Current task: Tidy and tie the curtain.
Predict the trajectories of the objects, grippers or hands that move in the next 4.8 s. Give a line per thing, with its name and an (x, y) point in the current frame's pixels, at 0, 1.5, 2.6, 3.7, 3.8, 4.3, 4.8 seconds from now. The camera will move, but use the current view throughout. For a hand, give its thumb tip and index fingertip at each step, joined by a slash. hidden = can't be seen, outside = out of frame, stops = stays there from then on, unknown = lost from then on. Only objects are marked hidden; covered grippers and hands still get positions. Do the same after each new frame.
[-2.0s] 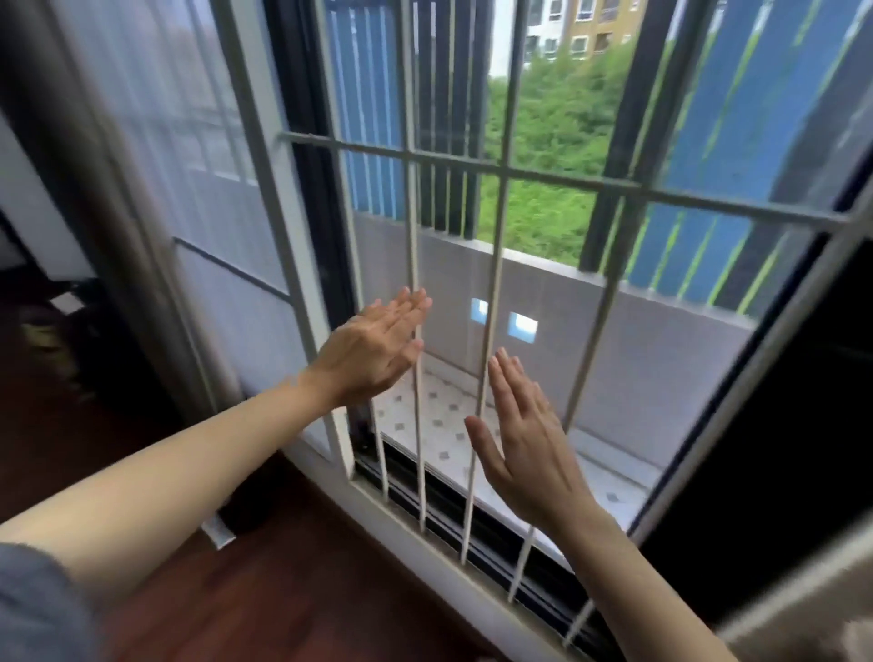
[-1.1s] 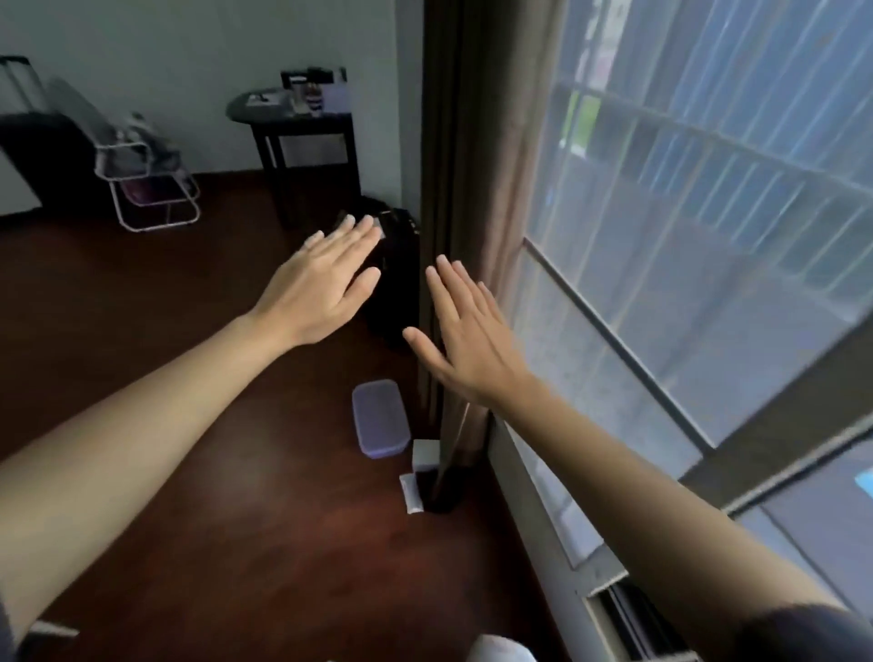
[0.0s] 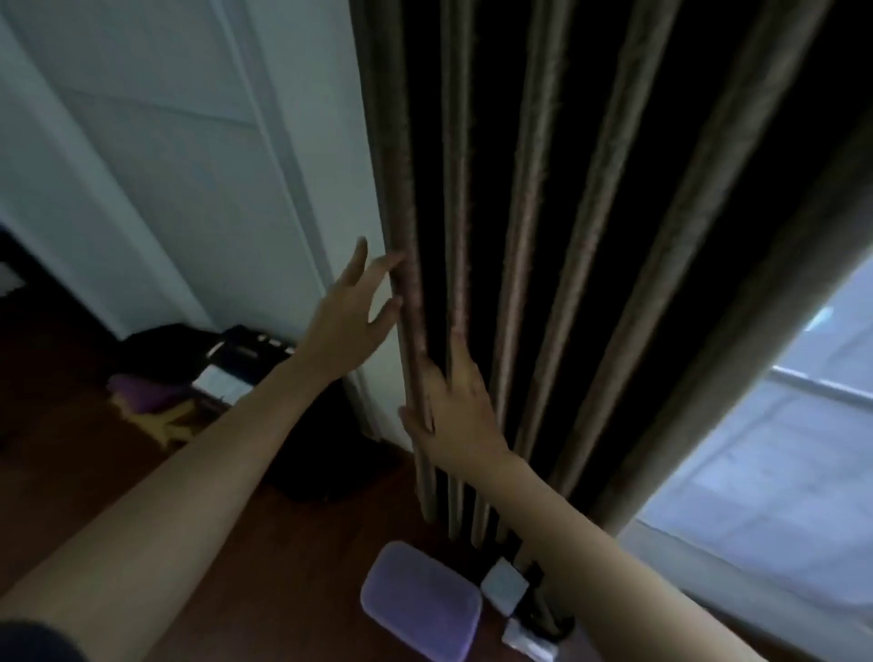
brown pleated curtain: (559, 259) (572, 253) (561, 250) (573, 272) (559, 270) (572, 276) (574, 271)
left hand: (397, 299)/(397, 255) (436, 313)/(429, 304) (422, 328)/(393, 285) (461, 305)/(449, 326) (448, 300)/(448, 320) (453, 307)/(464, 319) (469, 331)/(460, 339)
right hand: (397, 404)/(422, 339) (408, 394)/(419, 348) (436, 409)/(447, 364) (441, 415)/(445, 386) (488, 379)/(498, 348) (458, 412)/(466, 369) (444, 426)/(446, 384)

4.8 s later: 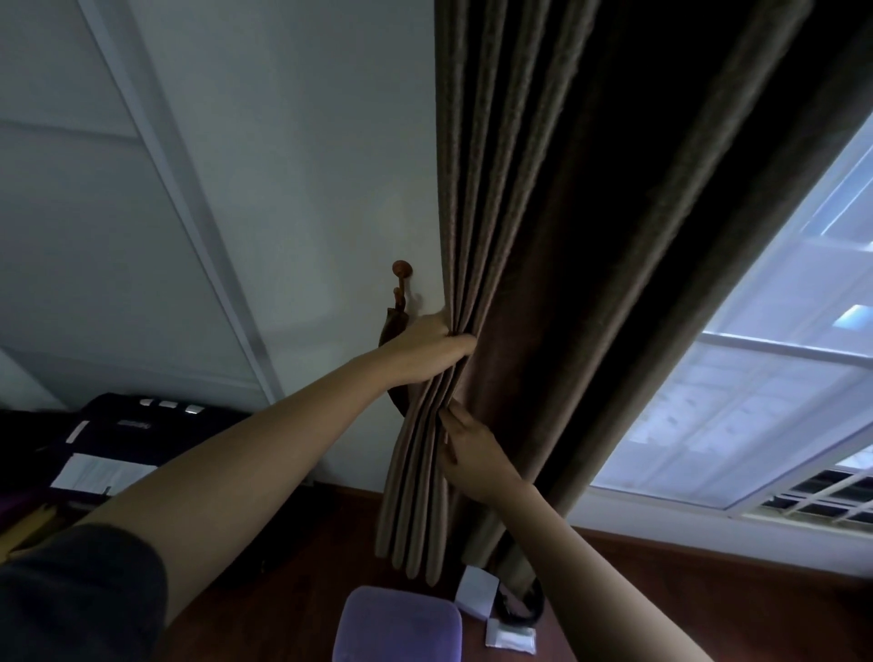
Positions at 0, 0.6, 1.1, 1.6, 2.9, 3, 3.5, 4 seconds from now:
brown pleated curtain: (546, 273) (543, 284) (554, 274) (563, 274) (512, 265) (512, 265) (511, 268) (498, 242)
left hand: (470, 344)/(469, 353) (456, 327)/(469, 313) (479, 327)/(483, 328) (491, 342)/(490, 354) (493, 327)/(482, 353) (496, 329)/(486, 348) (503, 339)/(483, 354) (479, 339)/(479, 339)
right hand: (444, 445)/(433, 402) (569, 288)/(628, 258) (485, 408)/(483, 413) (488, 407)/(479, 391) (494, 418)/(477, 385) (488, 419)/(474, 380) (464, 419)/(463, 369) (536, 300)/(501, 296)

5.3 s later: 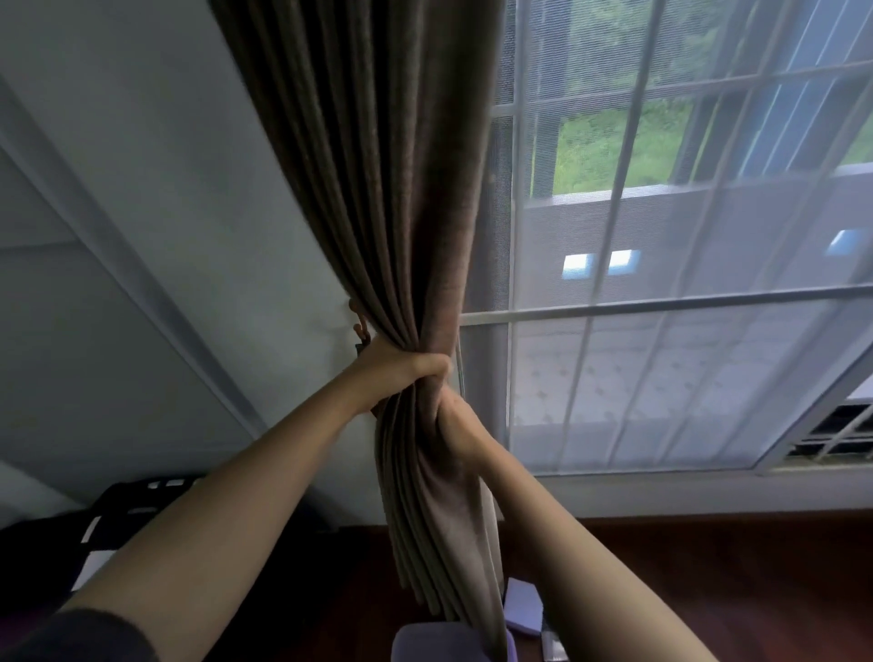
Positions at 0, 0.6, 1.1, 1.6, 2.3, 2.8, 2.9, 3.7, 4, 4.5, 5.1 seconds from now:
brown pleated curtain: (402, 273) (241, 280) (270, 270) (393, 240) (423, 230) (422, 245) (420, 252) stops
brown fabric tieback strap: (363, 348) (343, 399) (380, 374) (450, 380) (381, 385) (386, 361) (389, 368) (358, 363) (360, 357) (375, 356) (395, 365)
left hand: (444, 367)/(436, 348) (299, 353)/(293, 330) (325, 340)/(322, 321) (430, 320)/(416, 304) (457, 305)/(441, 300) (448, 328)/(449, 319) (411, 337)/(424, 317) (398, 356)/(393, 359) (379, 324)/(377, 323) (412, 391)/(427, 346) (448, 383)/(441, 349)
right hand: (434, 382)/(412, 383) (347, 381)/(347, 378) (411, 376)/(423, 371) (452, 368)/(450, 359) (410, 365)/(431, 351) (417, 353)/(440, 341) (420, 358)/(440, 350) (424, 379)/(440, 365) (425, 379)/(443, 365) (427, 382)/(438, 369) (465, 371)/(450, 364)

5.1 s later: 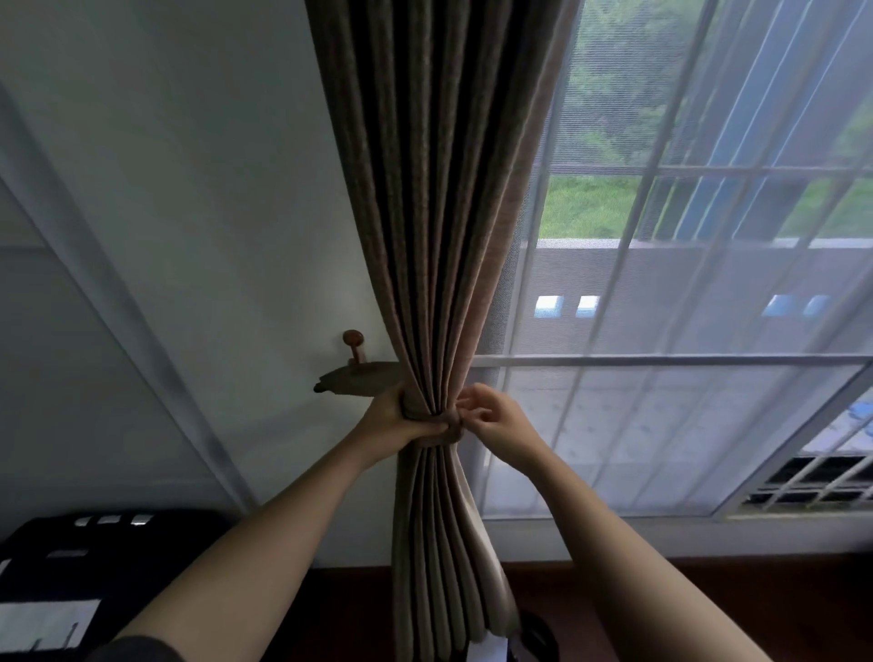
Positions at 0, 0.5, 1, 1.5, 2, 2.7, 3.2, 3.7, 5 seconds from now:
left hand: (449, 429)/(440, 392) (441, 438)/(443, 400) (438, 444)/(436, 396) (437, 438)/(431, 400) (408, 383)/(417, 388) (414, 396)/(413, 394) (410, 439)/(412, 440) (413, 412)/(413, 400) (460, 379)/(433, 336)
right hand: (465, 416)/(450, 409) (449, 417)/(444, 375) (443, 421)/(453, 410) (445, 420)/(457, 412) (454, 413)/(465, 390) (454, 411)/(458, 390) (459, 409)/(460, 395) (489, 414)/(504, 416) (476, 406)/(478, 404)

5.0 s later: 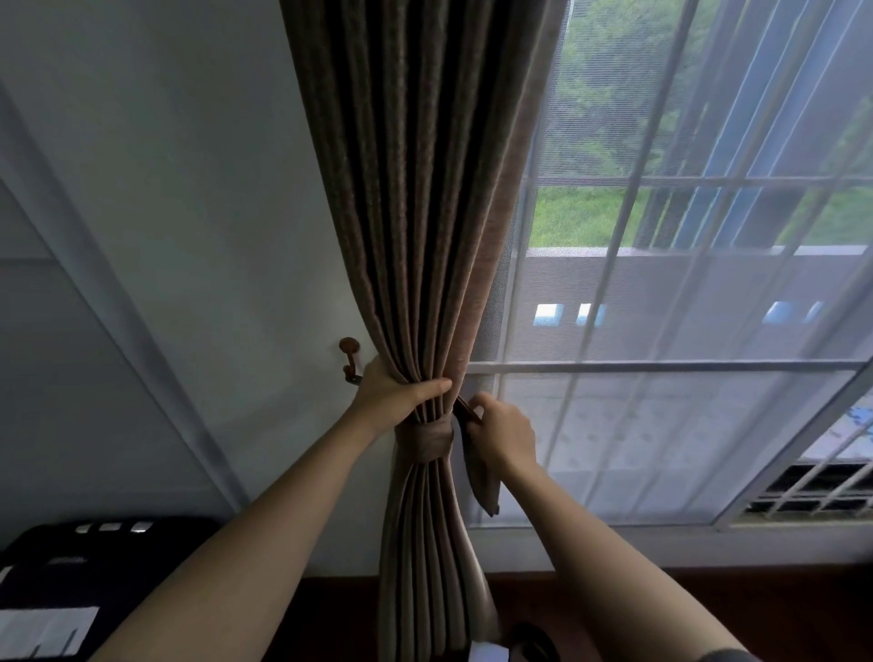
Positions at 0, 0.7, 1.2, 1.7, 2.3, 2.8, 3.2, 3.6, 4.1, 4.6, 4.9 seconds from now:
brown pleated curtain: (420, 300) (416, 303) (418, 297) (422, 302) (437, 294) (454, 297) (451, 303) (445, 301) (444, 306) (446, 314) (406, 325)
brown fabric tieback strap: (427, 438) (425, 434) (429, 430) (431, 438) (394, 431) (388, 413) (394, 413) (396, 415) (404, 418) (395, 422) (395, 422)
left hand: (450, 385)/(424, 344) (447, 388)/(428, 352) (433, 410)/(413, 362) (426, 455)/(407, 459) (358, 431)/(361, 430) (347, 376)/(330, 366) (349, 366)/(337, 341) (354, 380)/(353, 383) (347, 382)/(346, 368) (378, 460)/(396, 447) (355, 482)/(367, 478)
right hand: (469, 412)/(471, 411) (467, 406)/(479, 410) (469, 478)/(474, 483) (408, 537)/(391, 470) (415, 434)/(447, 380) (397, 414)/(428, 369) (396, 413)/(428, 369) (399, 415)/(429, 369) (426, 438)/(441, 389) (418, 476)/(426, 418) (393, 476)/(393, 422)

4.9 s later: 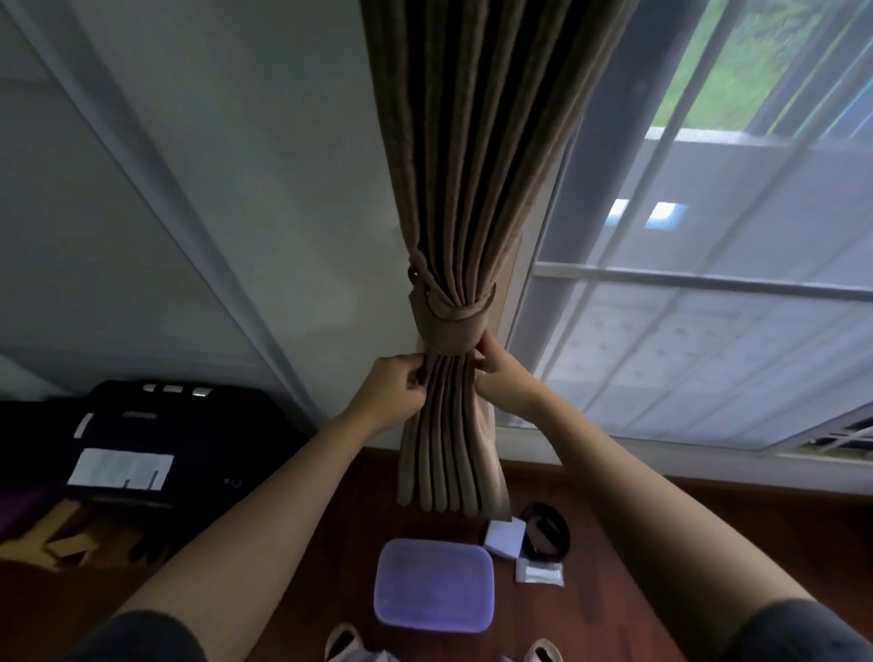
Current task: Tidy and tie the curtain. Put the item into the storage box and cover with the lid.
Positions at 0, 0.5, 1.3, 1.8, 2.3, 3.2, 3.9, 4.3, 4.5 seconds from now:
brown pleated curtain: (461, 212) (414, 210) (437, 443) stops
translucent purple storage box: (434, 588) (434, 588) (434, 588) (434, 588) (436, 592) (582, 646) (579, 648) (585, 654) (586, 655)
translucent purple lid: (434, 584) (434, 584) (434, 584) (434, 584) (436, 590) (587, 647) (586, 649) (599, 644) (644, 605)
left hand: (418, 383)/(430, 380) (431, 407)/(421, 360) (465, 613)/(444, 578) (437, 599)/(416, 579) (385, 595)/(362, 597) (535, 627)/(527, 640) (540, 607)/(525, 599) (551, 593)/(540, 588) (564, 590)/(551, 568)
right hand: (461, 383)/(462, 324) (516, 406)/(505, 343) (526, 597)/(541, 560) (490, 592)/(505, 565) (478, 589)/(493, 561) (637, 654)/(643, 627) (636, 649)/(641, 633) (660, 647)/(666, 631) (699, 650)/(704, 643)

